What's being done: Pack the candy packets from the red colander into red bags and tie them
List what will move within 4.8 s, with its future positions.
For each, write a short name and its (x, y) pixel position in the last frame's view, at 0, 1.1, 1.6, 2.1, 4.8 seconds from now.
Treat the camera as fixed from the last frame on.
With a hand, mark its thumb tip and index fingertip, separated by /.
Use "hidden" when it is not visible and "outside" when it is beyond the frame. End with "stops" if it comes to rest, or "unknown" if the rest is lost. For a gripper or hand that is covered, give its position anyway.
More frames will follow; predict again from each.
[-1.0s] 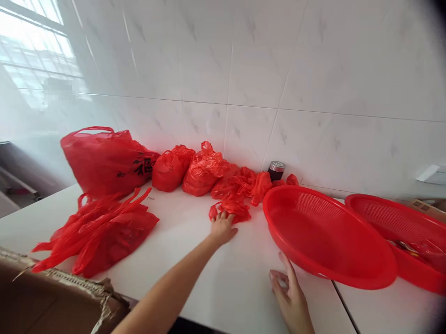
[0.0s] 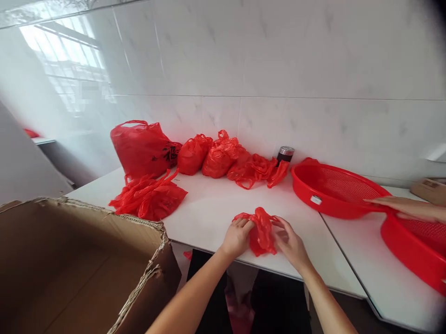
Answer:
red plastic bag: (260, 232) (264, 200) (251, 216) (270, 220) (280, 217)
red and gold candy packets: hidden (357, 219) (357, 219) (357, 219) (342, 209)
left hand: (246, 233)/(256, 229) (259, 221)/(258, 205) unknown
right hand: (272, 232)/(274, 219) (296, 204)/(291, 197) (271, 212)/(266, 206) (272, 209)/(267, 199) (340, 210)/(339, 207)

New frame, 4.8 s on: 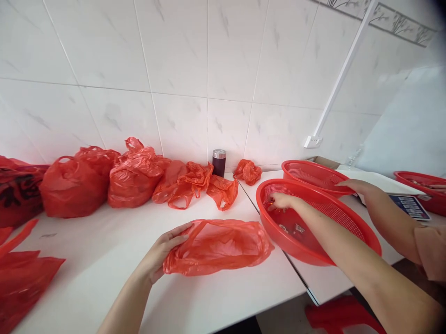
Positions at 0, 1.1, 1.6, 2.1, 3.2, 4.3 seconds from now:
red plastic bag: (220, 247) (213, 250) (213, 250) (213, 251) (210, 250) (188, 258)
red and gold candy packets: (272, 203) (224, 242) (224, 242) (224, 242) (224, 242) hidden
red candy packets: (296, 228) (296, 228) (286, 222) (276, 215) (195, 244) (176, 254)
left hand: (189, 234)/(195, 223) (181, 248)/(190, 219) (185, 246)/(192, 220) (186, 244)/(192, 220) (179, 247)/(189, 218) (164, 242)/(170, 212)
right hand: (271, 205)/(270, 202) (242, 208)/(236, 203) unknown

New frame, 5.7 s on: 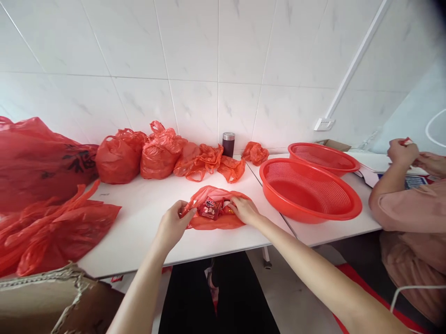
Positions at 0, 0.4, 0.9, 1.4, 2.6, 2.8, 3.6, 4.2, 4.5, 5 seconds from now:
red plastic bag: (215, 210) (217, 202) (212, 186) (191, 185) (184, 198) (188, 220) (200, 198) (205, 218) (206, 214) (208, 213)
left hand: (196, 208)/(191, 212) (188, 194)/(184, 201) (174, 142)/(172, 147) (160, 125)/(161, 134) (178, 175)/(185, 176) (182, 171)/(189, 167) (176, 175)/(182, 181) (196, 193)/(195, 197) (191, 198)/(186, 198) (190, 198)/(186, 198)
right hand: (229, 203)/(230, 204) (236, 181)/(235, 182) (250, 135)/(249, 135) (219, 128)/(219, 125) (189, 163)/(179, 159) (189, 170)/(183, 171) (227, 161)/(227, 168) (212, 196)/(214, 196) (218, 197)/(220, 198) (222, 196)/(223, 197)

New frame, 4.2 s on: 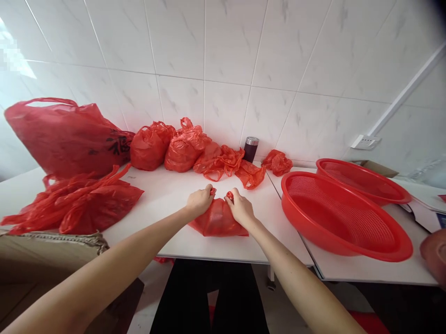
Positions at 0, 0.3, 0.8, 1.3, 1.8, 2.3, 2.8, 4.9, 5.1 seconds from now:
red plastic bag: (219, 219) (219, 214) (221, 213) (221, 205) (226, 208) (186, 192) (102, 201) (94, 202) (94, 202)
left hand: (214, 191)/(212, 195) (207, 196)/(202, 194) (206, 196)/(202, 195) (195, 191)/(192, 193) (219, 190)/(225, 183) (183, 183)/(183, 182) (118, 195)/(115, 191) unknown
right hand: (229, 198)/(231, 198) (235, 200)/(236, 201) (238, 200)/(239, 201) (253, 197)/(249, 197) (254, 194)/(250, 197) (248, 196)/(252, 196) (245, 198)/(249, 197) (242, 199)/(244, 199) (242, 199)/(243, 199)

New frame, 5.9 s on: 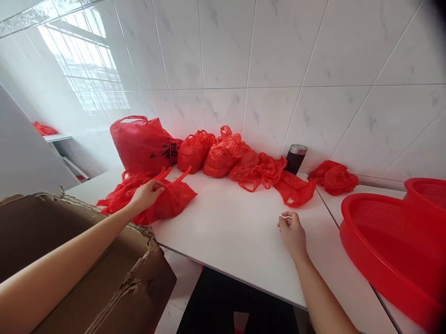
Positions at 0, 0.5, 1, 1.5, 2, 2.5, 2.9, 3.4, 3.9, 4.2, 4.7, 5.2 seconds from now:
red plastic bag: hidden hidden (180, 212) (190, 219) (251, 209) (264, 219) (264, 216) (262, 225) (253, 232) (255, 228) (253, 224) (257, 225)
left hand: (164, 187)/(163, 187) (187, 202)/(187, 201) (205, 273)/(205, 276) (185, 234)/(179, 233) (212, 197)/(207, 202) (255, 211)/(253, 213) (236, 198)/(235, 204) (261, 208)/(268, 202) (230, 224)/(229, 218) (236, 227)/(239, 224) (243, 233)/(251, 213) (250, 216)/(253, 218)
right hand: (281, 218)/(282, 218) (280, 218)/(281, 218) (281, 218)/(282, 217) (195, 209)/(195, 197) (280, 199)/(277, 200) (281, 208)/(281, 208) (297, 201)/(297, 205) (273, 217)/(275, 217) (279, 245)/(283, 256) (270, 231)/(263, 224) (265, 221)/(269, 214) (260, 221)/(260, 212)

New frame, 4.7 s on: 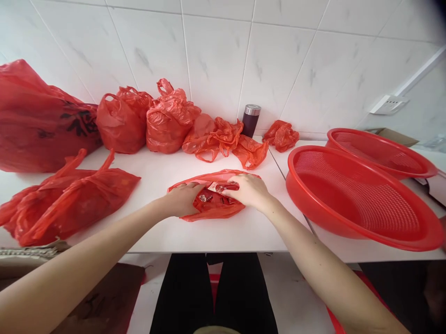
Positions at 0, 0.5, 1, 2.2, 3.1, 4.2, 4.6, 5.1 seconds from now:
left hand: (202, 209)/(210, 187) (205, 192)/(209, 192) (209, 191)/(210, 196) (215, 194)/(217, 198) (217, 195)/(220, 200) (206, 180)/(212, 191) (214, 186)/(211, 192) (214, 186)/(212, 193)
right hand: (224, 192)/(227, 184) (218, 193)/(217, 184) (222, 194)/(225, 177) (225, 185)/(227, 193) (228, 183)/(224, 192) (225, 191)/(220, 182) (229, 189)/(225, 181) (230, 188)/(227, 181)

